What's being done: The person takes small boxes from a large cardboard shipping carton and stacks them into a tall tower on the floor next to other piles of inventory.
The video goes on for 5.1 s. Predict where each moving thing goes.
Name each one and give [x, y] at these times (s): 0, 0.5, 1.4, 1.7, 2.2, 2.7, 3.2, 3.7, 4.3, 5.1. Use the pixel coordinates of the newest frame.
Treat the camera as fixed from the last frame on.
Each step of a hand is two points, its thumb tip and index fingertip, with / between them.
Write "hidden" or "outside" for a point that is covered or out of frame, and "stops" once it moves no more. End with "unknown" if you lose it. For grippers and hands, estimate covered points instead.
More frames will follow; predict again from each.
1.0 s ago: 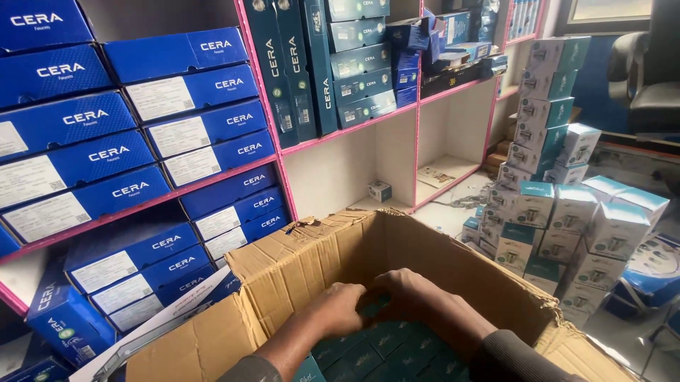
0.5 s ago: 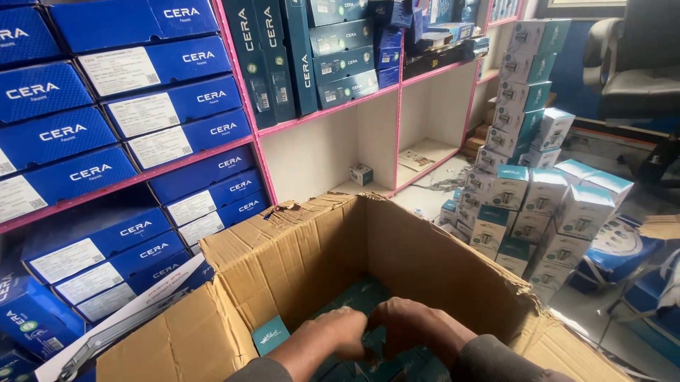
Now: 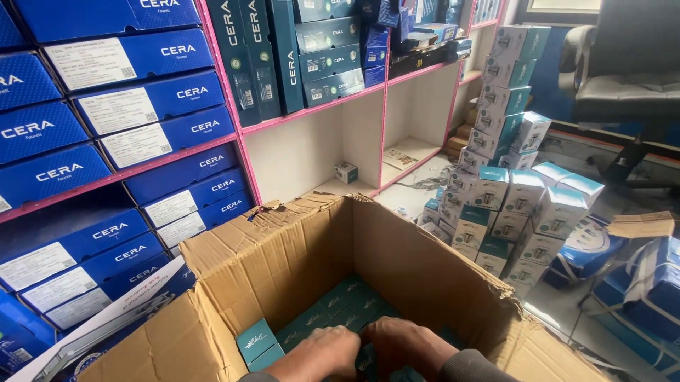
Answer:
small teal and white box: hidden [368, 359] [371, 303] [371, 286] [369, 271] [369, 234] [428, 192] [496, 211] [516, 235] [501, 233]
left hand: outside/[351, 360] [360, 373]/[352, 364] [376, 328]/[358, 292] [366, 309]/[355, 278] [359, 291]/[356, 255] [364, 259]/[359, 214] [426, 216]/[420, 165] [494, 227]/[496, 188] [507, 243]/[513, 217] [488, 234]/[492, 217]
right hand: [384, 381]/[359, 353] [388, 379]/[363, 354] [380, 320]/[372, 297] [382, 306]/[373, 277] [370, 295]/[373, 252] [374, 258]/[378, 211] [435, 217]/[442, 162] [511, 233]/[518, 183] [534, 252]/[545, 216] [517, 243]/[520, 221]

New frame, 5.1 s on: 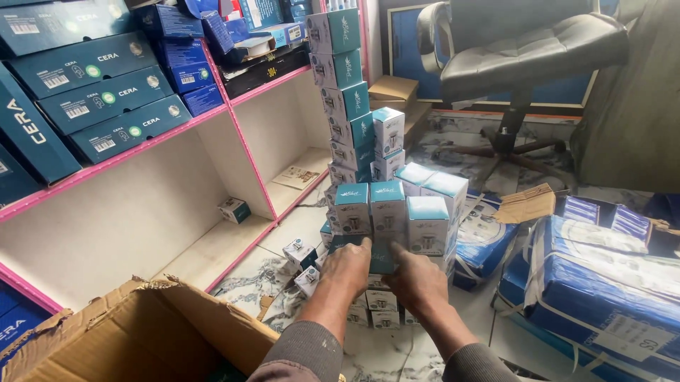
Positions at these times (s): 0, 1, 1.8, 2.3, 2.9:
small teal and white box: [381, 258] [366, 252] [366, 274] stops
left hand: [359, 270]/[364, 244] [348, 274]/[349, 238] [204, 331]/[222, 285] outside/[150, 346] outside/[157, 344]
right hand: [387, 277]/[390, 245] [361, 284]/[368, 236] [226, 350]/[246, 281] [237, 380]/[229, 317] outside/[186, 320]

